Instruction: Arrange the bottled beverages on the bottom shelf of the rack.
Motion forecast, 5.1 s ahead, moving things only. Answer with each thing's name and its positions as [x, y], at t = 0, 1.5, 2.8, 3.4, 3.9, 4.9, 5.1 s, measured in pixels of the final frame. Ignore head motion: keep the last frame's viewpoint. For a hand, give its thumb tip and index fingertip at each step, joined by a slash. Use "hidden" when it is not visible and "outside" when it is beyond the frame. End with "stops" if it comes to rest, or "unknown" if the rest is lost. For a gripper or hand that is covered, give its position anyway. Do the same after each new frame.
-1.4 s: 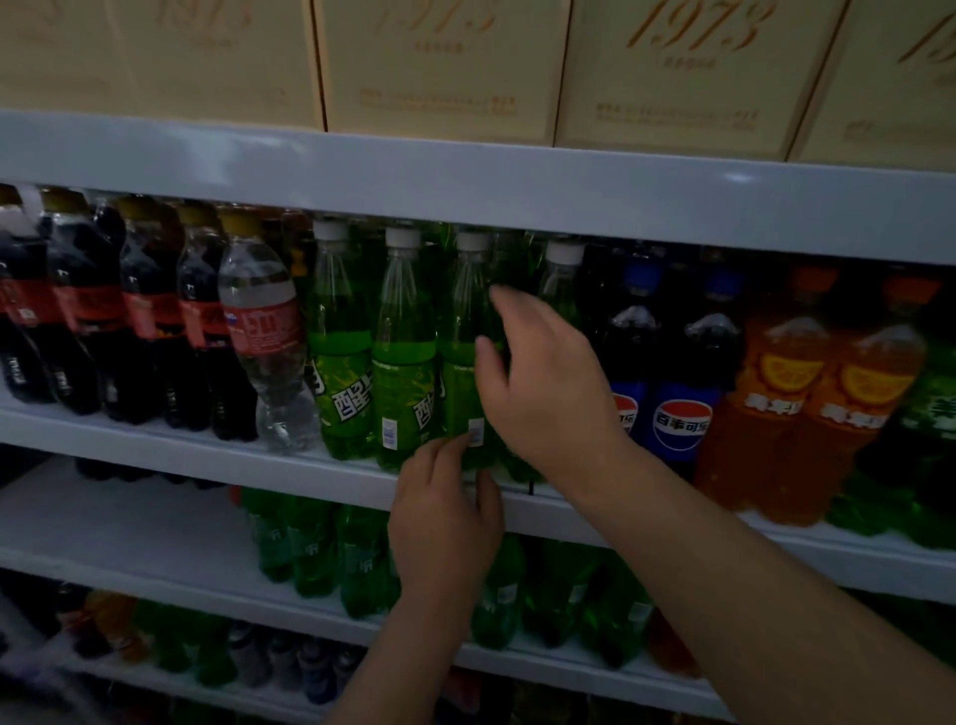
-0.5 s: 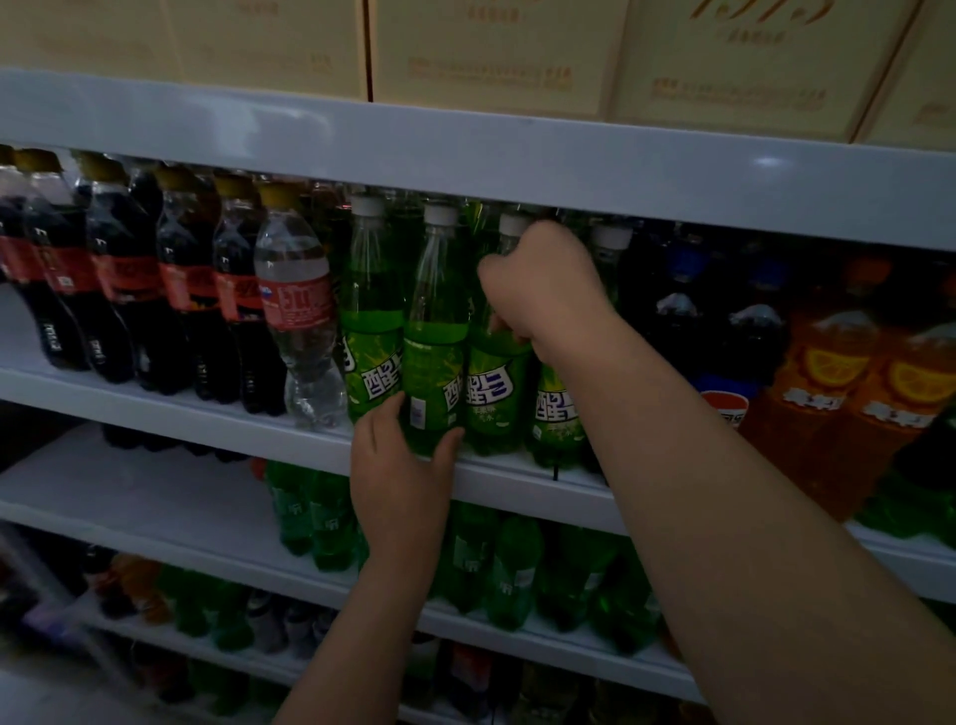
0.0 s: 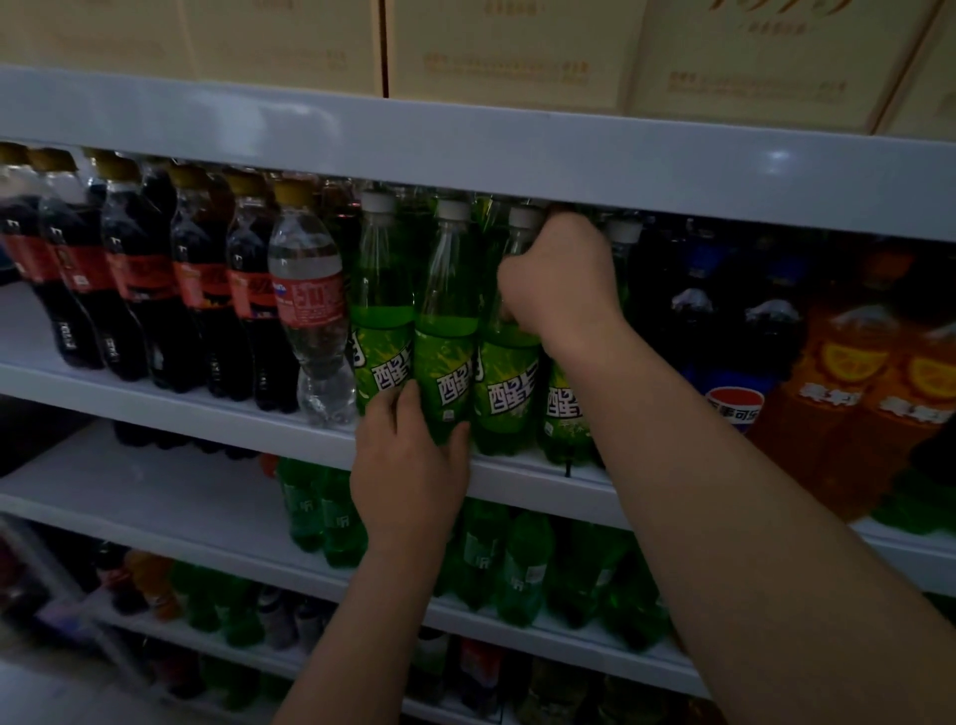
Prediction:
green Xingmu soda bottle with white cap: [382, 314] [382, 314] [379, 322] [372, 296] stops
green Xingmu soda bottle with white cap: [447, 326] [449, 326] [420, 312] stops
left hand: [459, 427]/[409, 385] [454, 446]/[412, 397] [400, 431]/[360, 393] [355, 417]/[340, 399] [311, 410]/[305, 385] [332, 389]/[310, 383] [327, 384]/[306, 379]
right hand: [516, 263]/[516, 270] [530, 325]/[543, 283] [356, 218]/[389, 216] [367, 239]/[390, 215] [236, 233]/[290, 209] [280, 229]/[281, 215] [283, 228]/[292, 213]

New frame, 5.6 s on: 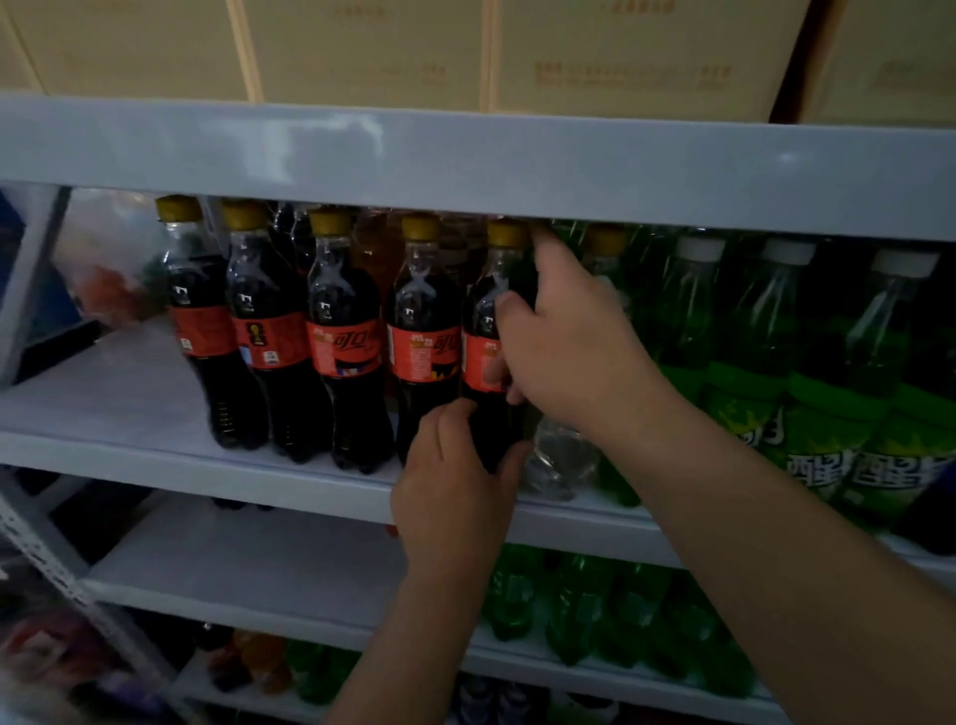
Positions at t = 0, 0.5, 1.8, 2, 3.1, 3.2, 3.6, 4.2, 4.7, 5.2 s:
cola bottle with yellow cap: [424, 350] [424, 350] [418, 348] [408, 347] [392, 351] [387, 351] [275, 344] stops
cola bottle with yellow cap: [347, 345] [347, 345] [347, 345] [347, 345] [347, 345] [347, 345] [336, 344] [340, 347] [318, 390] [318, 390]
left hand: [527, 451]/[471, 410] [528, 459]/[458, 396] [442, 437]/[414, 412] [458, 439]/[408, 396] [445, 441]/[381, 375] [445, 439]/[384, 375] [368, 439]/[320, 412] [389, 449]/[328, 399] [309, 427]/[279, 414] [313, 407]/[253, 370]
right hand: [499, 280]/[492, 259] [474, 270]/[500, 260] [444, 279]/[435, 228] [406, 266]/[409, 254] [415, 246]/[426, 269] [403, 243]/[420, 259] [333, 271]/[322, 235] [284, 242]/[323, 245] [295, 245]/[307, 224] [198, 233]/[232, 246]

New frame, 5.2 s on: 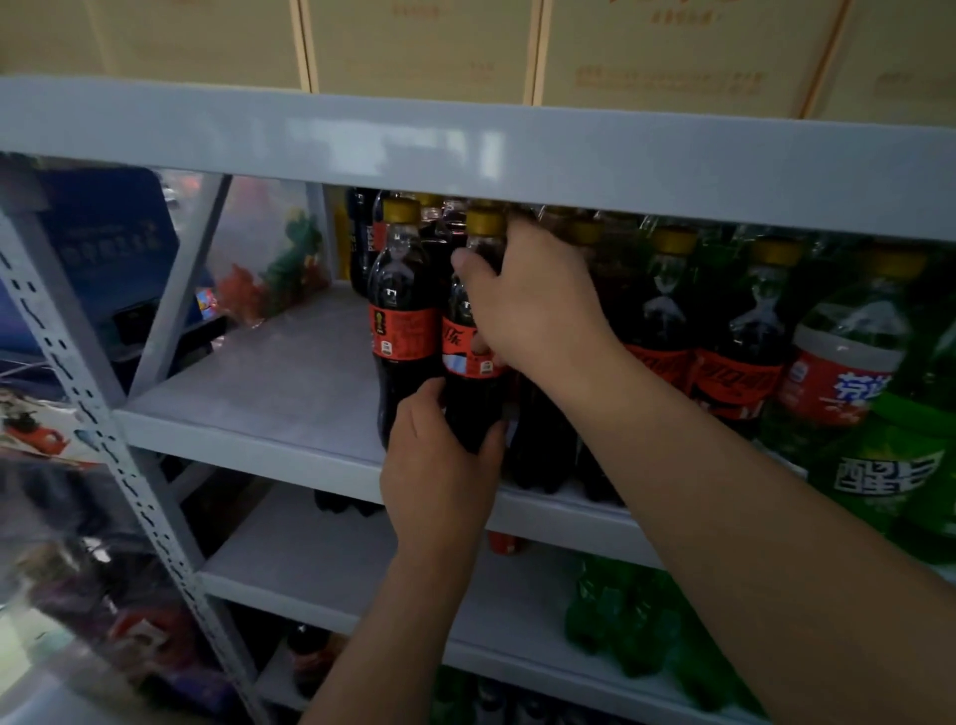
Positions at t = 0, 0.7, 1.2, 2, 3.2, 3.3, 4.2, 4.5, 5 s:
cola bottle with yellow cap: [403, 329] [403, 329] [403, 329] [407, 330] [401, 331] [398, 331] [409, 327] [425, 398] [425, 398]
left hand: [502, 420]/[444, 377] [482, 409]/[435, 355] [488, 406]/[448, 368] [424, 413]/[394, 349] [430, 419]/[404, 357] [415, 409]/[400, 355] [432, 411]/[410, 367] [515, 607]/[511, 589] [629, 617]/[600, 557]
right hand: [454, 239]/[473, 253] [469, 256]/[473, 248] [474, 238]/[480, 248] [503, 326]/[517, 264] [509, 461]/[500, 426] [502, 499]/[493, 469] [587, 722]/[576, 706] [650, 679]/[655, 660] [665, 581]/[681, 561]

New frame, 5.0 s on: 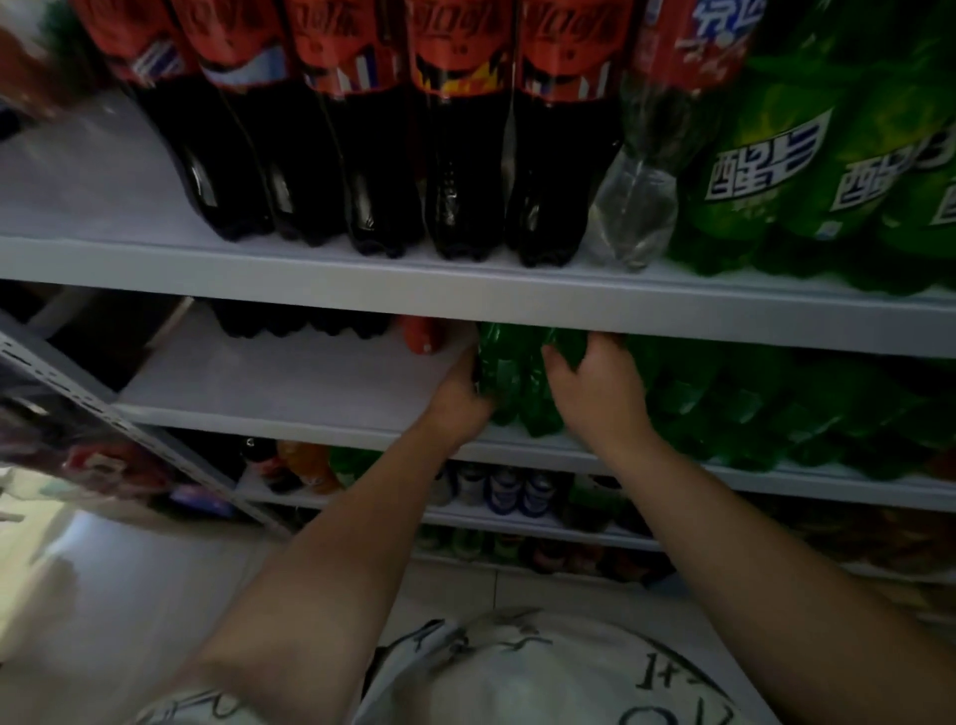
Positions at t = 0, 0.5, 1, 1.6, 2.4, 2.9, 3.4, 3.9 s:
small green Sprite bottle: [604, 411] [604, 411] [604, 411] [604, 411] [604, 411] [604, 411] [604, 411] [616, 395]
left hand: [521, 384]/[499, 337] [518, 413]/[488, 375] [514, 418]/[487, 375] [516, 418]/[491, 374] [517, 417]/[491, 375] [517, 423]/[491, 375] [519, 423]/[492, 387] [549, 436]/[494, 377]
right hand: [543, 341]/[566, 323] [536, 328]/[572, 340] [547, 336]/[570, 353] [550, 344]/[574, 361] [558, 329]/[570, 322] [543, 360]/[567, 333] [594, 434]/[610, 396] [592, 438]/[638, 417]

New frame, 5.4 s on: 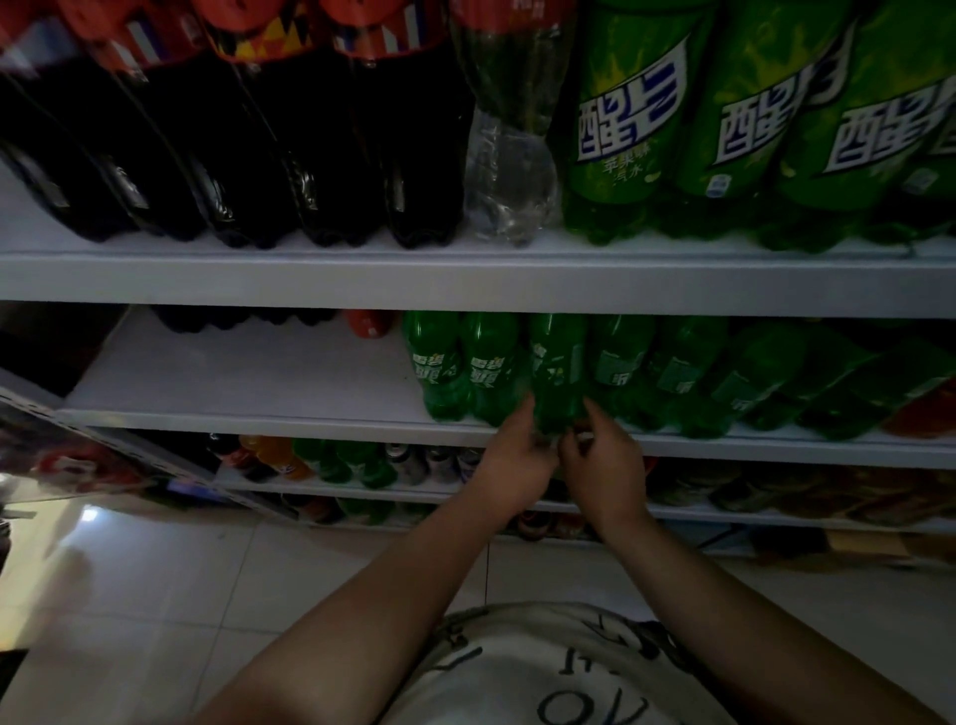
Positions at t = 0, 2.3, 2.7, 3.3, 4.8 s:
small green Sprite bottle: [556, 371] [556, 374] [561, 377] [577, 376] [565, 364]
left hand: [547, 450]/[551, 376] [561, 471]/[545, 403] [572, 465]/[543, 405] [558, 418]/[539, 415] [608, 418]/[582, 399]

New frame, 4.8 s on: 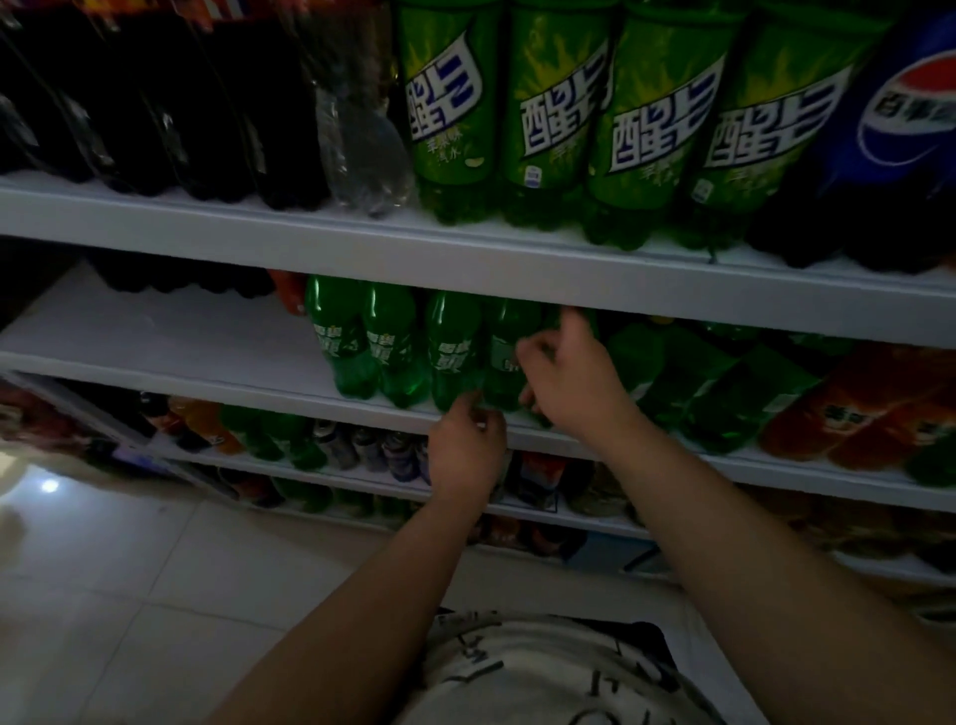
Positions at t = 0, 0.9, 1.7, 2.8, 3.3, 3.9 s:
left hand: [491, 405]/[474, 387] [509, 403]/[475, 370] [517, 439]/[486, 397] [504, 413]/[477, 374] stops
right hand: [519, 338]/[530, 323] [514, 304]/[534, 312] [491, 310]/[525, 326] [493, 311]/[507, 346] [489, 284]/[517, 273] [501, 290]/[519, 303]

